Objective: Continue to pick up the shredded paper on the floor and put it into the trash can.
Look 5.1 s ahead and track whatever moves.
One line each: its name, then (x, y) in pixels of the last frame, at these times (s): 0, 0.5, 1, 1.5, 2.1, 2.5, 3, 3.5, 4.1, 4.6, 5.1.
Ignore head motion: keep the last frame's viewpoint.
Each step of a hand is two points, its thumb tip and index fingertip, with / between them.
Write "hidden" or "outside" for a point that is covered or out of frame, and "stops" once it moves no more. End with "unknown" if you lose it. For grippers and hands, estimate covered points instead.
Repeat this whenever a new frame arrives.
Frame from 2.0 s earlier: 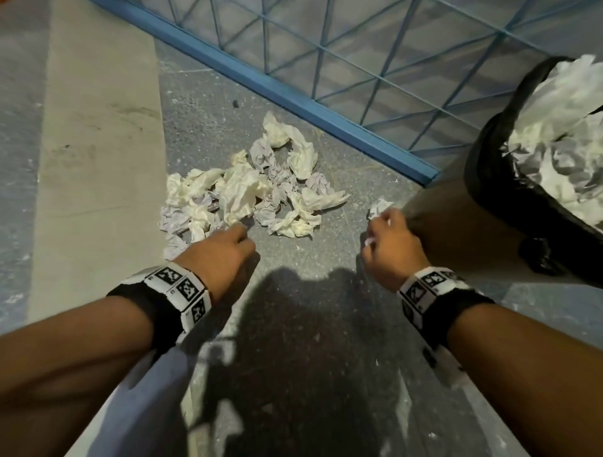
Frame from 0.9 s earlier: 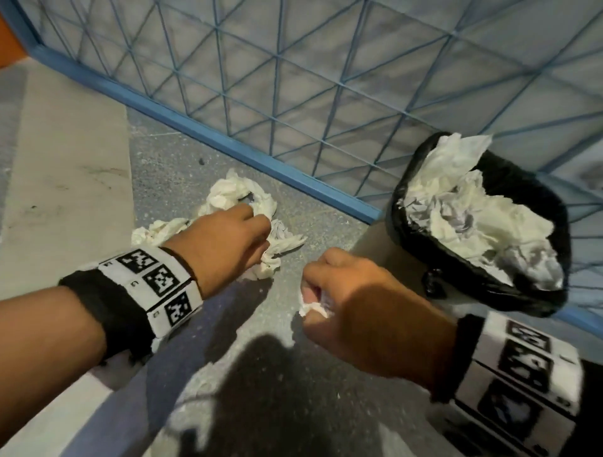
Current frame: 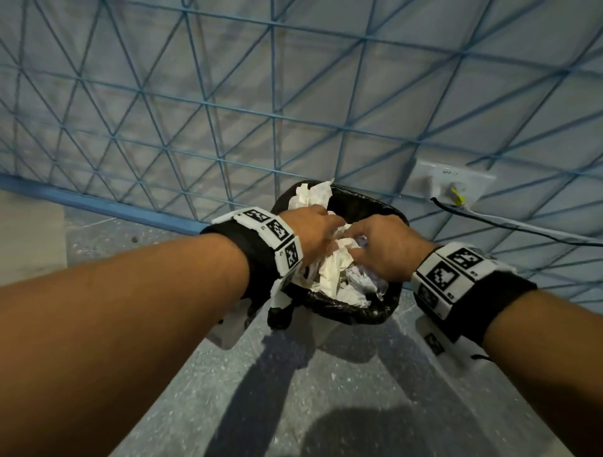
crumpled white paper scraps: (46, 408) (46, 408) (46, 408) (46, 408) (85, 357) (121, 310) (309, 244) (327, 271) hidden hidden hidden
crumpled white paper wad: (208, 333) (208, 333) (208, 333) (208, 333) (196, 348) (229, 331) (379, 242) (358, 266) hidden hidden hidden
white and grey paper scraps: (212, 296) (212, 296) (212, 296) (212, 296) (212, 296) (212, 296) (212, 296) (212, 296) (212, 296) (212, 296) (200, 306)
left hand: (339, 243)/(346, 218) (173, 205)/(178, 191) outside (39, 444)/(83, 373) (113, 354)/(121, 347) (111, 281)/(109, 291) (322, 230)/(323, 216) (317, 255)/(323, 235) (230, 180)/(236, 177) (80, 313)/(84, 307) (130, 338)/(117, 310)
right hand: (342, 246)/(332, 239) (276, 184)/(285, 170) (55, 329)/(69, 327) (112, 380)/(138, 321) (141, 345)/(146, 330) (112, 324)/(110, 316) (331, 248)/(334, 239) (330, 265)/(331, 261) (312, 214)/(325, 176) (153, 352)/(165, 350) (179, 318)/(184, 296)

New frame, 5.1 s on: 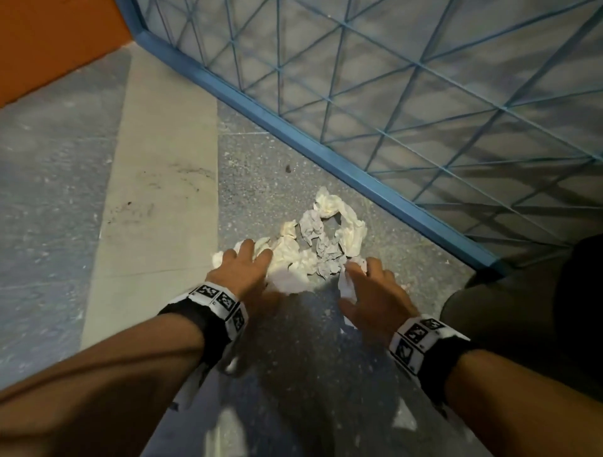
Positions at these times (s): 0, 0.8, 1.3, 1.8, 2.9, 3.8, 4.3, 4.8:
large cream paper wad: (236, 253) (326, 287) outside outside hidden hidden hidden hidden
white and grey paper scraps: (351, 281) (414, 343) outside outside hidden hidden hidden hidden
crumpled cream tissue: (287, 264) (287, 264) (287, 264) (287, 264) (287, 264) (300, 290) (409, 225) outside
crumpled grey-white paper bunch: (325, 262) (325, 262) (325, 262) (325, 262) (325, 262) (322, 296) (449, 295) outside
left hand: (284, 295)/(269, 253) (322, 290)/(310, 266) outside outside (274, 376)/(279, 317) (297, 298)/(295, 282) (399, 254)/(390, 239) outside
right hand: (340, 295)/(346, 268) (393, 367)/(390, 355) outside outside (333, 301)/(330, 264) (323, 296)/(319, 282) (434, 316)/(450, 330) outside

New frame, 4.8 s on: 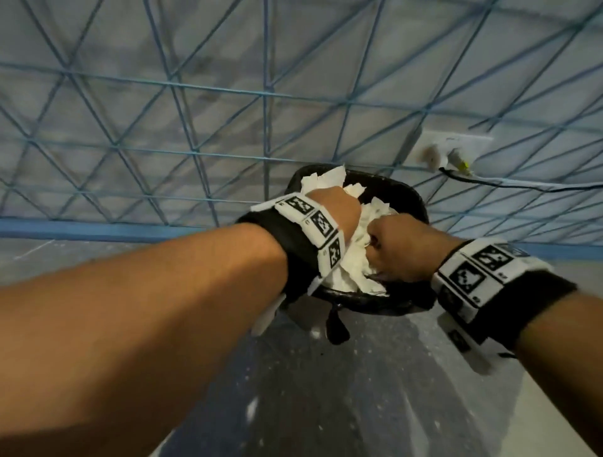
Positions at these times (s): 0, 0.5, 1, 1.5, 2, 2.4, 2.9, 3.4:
crumpled grey-white paper bunch: (372, 240) (371, 226) hidden hidden hidden hidden hidden hidden
cream and grey paper wads: (148, 279) (148, 279) (148, 279) (148, 279) (163, 286) (156, 269) (194, 275) (359, 209)
crumpled cream paper wads: (176, 285) (176, 285) (176, 285) (176, 285) (166, 311) (196, 354) (207, 332) (383, 227)
left hand: (340, 223)/(342, 218) (336, 215)/(336, 202) (164, 191)/(165, 195) (100, 325)/(92, 301) (148, 306)/(146, 291) (138, 298)/(144, 283) (192, 284)/(191, 267) (348, 219)/(350, 192)
right hand: (367, 244)/(381, 244) (368, 244)/(371, 220) (239, 198)/(244, 167) (157, 322)/(171, 283) (148, 326)/(155, 310) (179, 359)/(181, 347) (171, 347)/(185, 326) (369, 233)/(384, 210)

